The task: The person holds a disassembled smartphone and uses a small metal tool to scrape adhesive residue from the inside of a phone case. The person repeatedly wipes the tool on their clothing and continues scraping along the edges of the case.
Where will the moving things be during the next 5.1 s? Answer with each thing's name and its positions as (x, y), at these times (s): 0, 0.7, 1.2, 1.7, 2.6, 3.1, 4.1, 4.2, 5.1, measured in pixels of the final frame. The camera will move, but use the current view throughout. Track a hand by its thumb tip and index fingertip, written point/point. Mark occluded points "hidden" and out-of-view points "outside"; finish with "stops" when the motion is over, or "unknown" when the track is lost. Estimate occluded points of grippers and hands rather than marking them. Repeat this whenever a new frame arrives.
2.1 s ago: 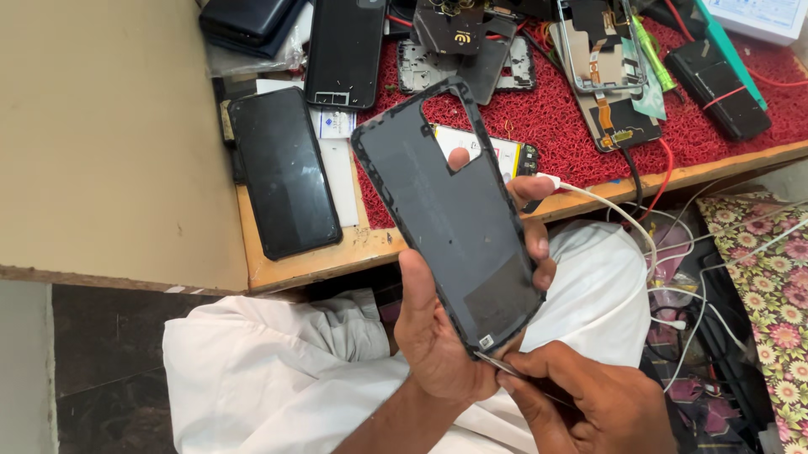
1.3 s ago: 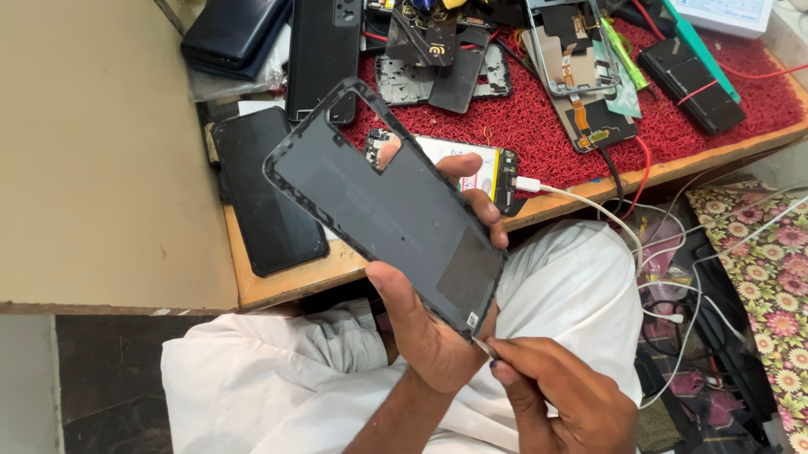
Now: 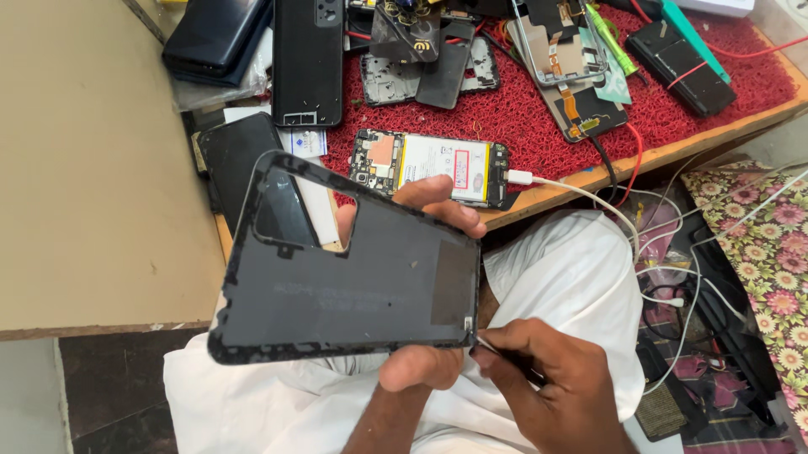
dark gray phone back cover: (347, 267) (356, 258) (357, 260) (341, 289) (346, 315) (338, 334) (394, 243) (388, 244) (401, 240)
thin metal tweezers: (513, 361) (511, 356) (501, 354) (498, 368) (508, 353) (494, 384) (536, 303) (533, 306) (534, 296)
left hand: (396, 426)/(348, 219) (391, 428)/(338, 215) (377, 420)/(330, 216) (388, 428)/(343, 238) (392, 412)/(342, 256) (334, 341)/(332, 200) (441, 267)/(434, 250) (437, 266)/(428, 249) (442, 261)/(440, 254)
right hand: (481, 353)/(485, 341) (486, 354)/(487, 337) (479, 343)/(476, 335) (474, 363)/(474, 345) (487, 343)/(480, 336) (475, 376)/(474, 362) (515, 293)/(520, 282) (506, 297)/(512, 284) (506, 290)/(518, 283)

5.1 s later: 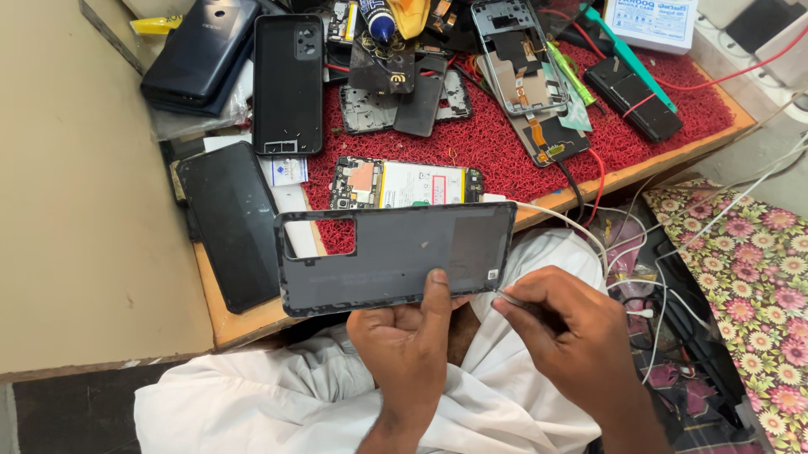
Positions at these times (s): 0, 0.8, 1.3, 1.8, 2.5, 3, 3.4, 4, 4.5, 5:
dark gray phone back cover: (395, 259) (392, 268) (381, 266) (369, 268) (377, 275) (382, 295) (391, 288) (379, 325) (375, 319) (390, 303)
thin metal tweezers: (530, 309) (518, 308) (519, 301) (514, 322) (526, 304) (532, 303) (498, 335) (519, 309) (526, 325) (540, 327)
left hand: (439, 278)/(435, 271) (437, 282)/(428, 270) (429, 279)/(426, 272) (417, 281)/(416, 270) (432, 283)/(419, 263) (427, 288)/(462, 268) (430, 295)/(443, 284) (427, 304)/(449, 274) (425, 307)/(435, 283) (441, 299)/(454, 287)
right hand: (502, 305)/(514, 297) (500, 306)/(503, 295) (507, 302)/(515, 287) (494, 311)/(497, 298) (504, 293)/(507, 278) (508, 287)/(515, 273) (484, 314)/(487, 305) (493, 290)/(506, 283) (499, 315)/(504, 305) (510, 323)/(516, 311)

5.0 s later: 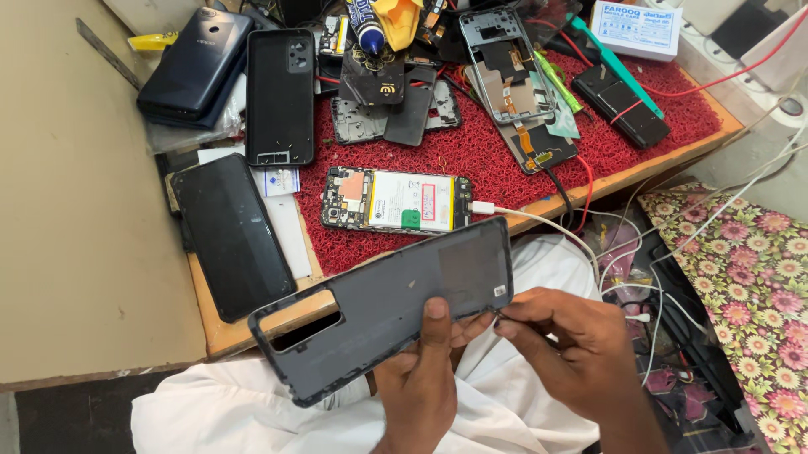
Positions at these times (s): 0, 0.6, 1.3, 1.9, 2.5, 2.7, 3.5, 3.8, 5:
dark gray phone back cover: (384, 309) (379, 319) (375, 307) (367, 303) (370, 306) (370, 313) (370, 316) (365, 319) (368, 306)
thin metal tweezers: (533, 330) (524, 320) (510, 314) (501, 317) (515, 316) (508, 317) (509, 319) (501, 327) (511, 331)
left hand: (434, 305)/(447, 292) (434, 304)/(449, 287) (430, 301)/(450, 297) (413, 294)/(434, 283) (421, 304)/(438, 291) (423, 304)/(438, 285) (422, 306)/(445, 292) (418, 305)/(443, 299) (425, 300)/(440, 286)
right hand: (504, 327)/(509, 316) (499, 312)/(502, 298) (481, 311)/(494, 295) (481, 305)/(490, 292) (500, 311)/(502, 292) (487, 313)/(500, 298) (484, 298)/(488, 283) (476, 307)/(479, 295) (482, 319)/(488, 304)

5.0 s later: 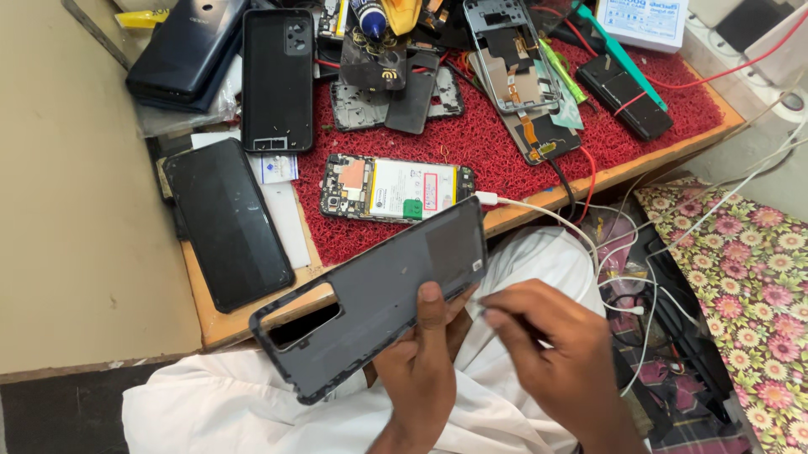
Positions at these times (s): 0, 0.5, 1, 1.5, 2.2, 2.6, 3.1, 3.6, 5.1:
dark gray phone back cover: (372, 299) (358, 299) (376, 285) (382, 279) (369, 284) (378, 283) (386, 276) (386, 264) (363, 275)
thin metal tweezers: (518, 324) (502, 325) (514, 326) (527, 309) (507, 304) (513, 326) (510, 328) (513, 311) (490, 314)
left hand: (431, 293)/(445, 279) (413, 295)/(436, 291) (420, 287)/(440, 284) (436, 280)/(449, 273) (426, 283)/(436, 275) (424, 288)/(447, 288) (429, 286)/(447, 285) (435, 271)/(446, 268) (411, 277)/(435, 280)
right hand: (488, 312)/(494, 297) (483, 306)/(485, 294) (494, 317)/(493, 305) (503, 309)/(508, 298) (493, 302)/(501, 288) (493, 322)/(497, 312) (490, 326)/(495, 316) (490, 316)/(502, 295) (468, 302)/(472, 293)

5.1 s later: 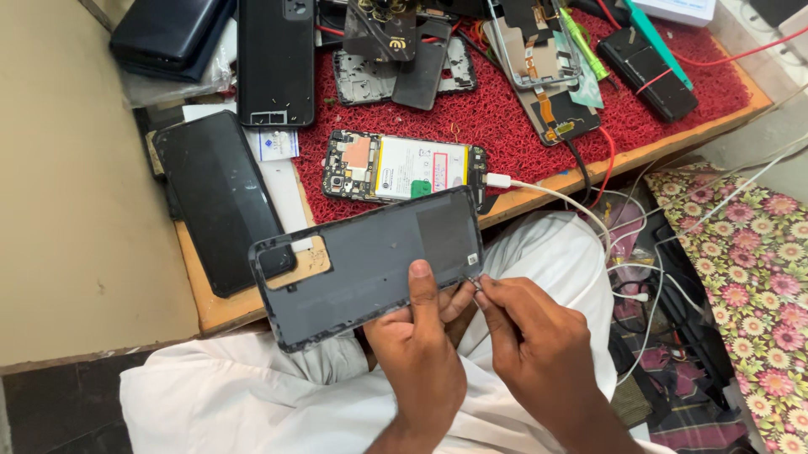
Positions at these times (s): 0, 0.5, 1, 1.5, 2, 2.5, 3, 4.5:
dark gray phone back cover: (369, 266) (382, 263) (375, 267) (374, 274) (377, 300) (383, 291) (376, 268) (403, 289)
thin metal tweezers: (504, 310) (513, 310) (511, 304) (497, 300) (505, 294) (507, 298) (503, 279) (509, 284)
left hand: (421, 269)/(445, 272) (425, 270)/(447, 269) (425, 267)/(438, 257) (424, 273)/(450, 266) (436, 288)/(455, 270) (439, 286)/(463, 273) (427, 268)/(448, 272) (445, 281)/(447, 259)
right hand: (480, 297)/(485, 287) (490, 298)/(492, 292) (488, 291)/(491, 282) (481, 286)/(487, 279) (478, 281)/(490, 271) (482, 285)/(494, 278) (476, 270)/(489, 257) (484, 265)/(491, 265)

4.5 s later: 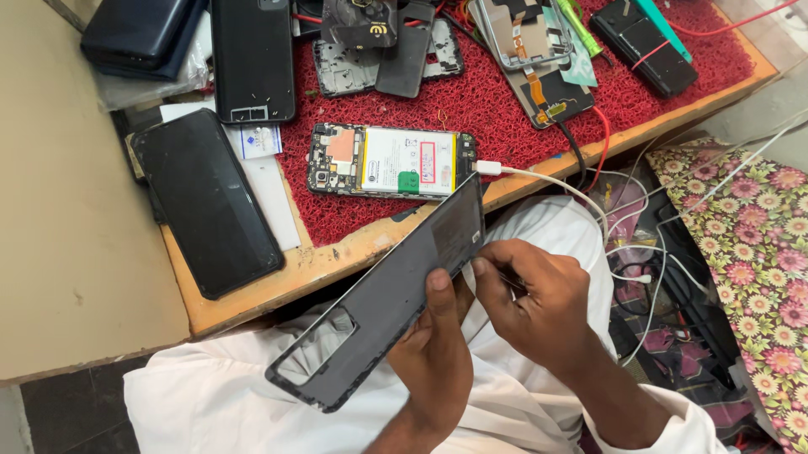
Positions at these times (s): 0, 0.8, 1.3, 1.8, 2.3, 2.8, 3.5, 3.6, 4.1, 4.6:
dark gray phone back cover: (385, 293) (533, 373) (547, 381) (547, 381) (547, 381) (493, 355) (319, 382) (316, 386) (313, 368) (320, 356)
thin metal tweezers: (504, 277) (575, 270) (559, 278) (475, 341) (477, 360) (582, 332) (428, 386) (429, 388) (423, 403) (423, 399)
left hand: (438, 277)/(440, 254) (516, 402)/(512, 377) (490, 344)/(480, 323) (509, 329)/(509, 323) (515, 351)/(511, 329) (388, 294)/(447, 242) (251, 305)/(352, 257) (246, 309)/(353, 265) (227, 350)/(360, 282) (226, 365)/(369, 271)
right hand: (478, 258)/(485, 258) (558, 256)/(549, 252) (537, 270)/(528, 266) (519, 288)/(493, 273) (639, 275)/(615, 258) (554, 338)/(550, 310) (409, 387)/(410, 365) (409, 388)/(413, 366) (395, 400)/(405, 385) (389, 386)/(404, 380)

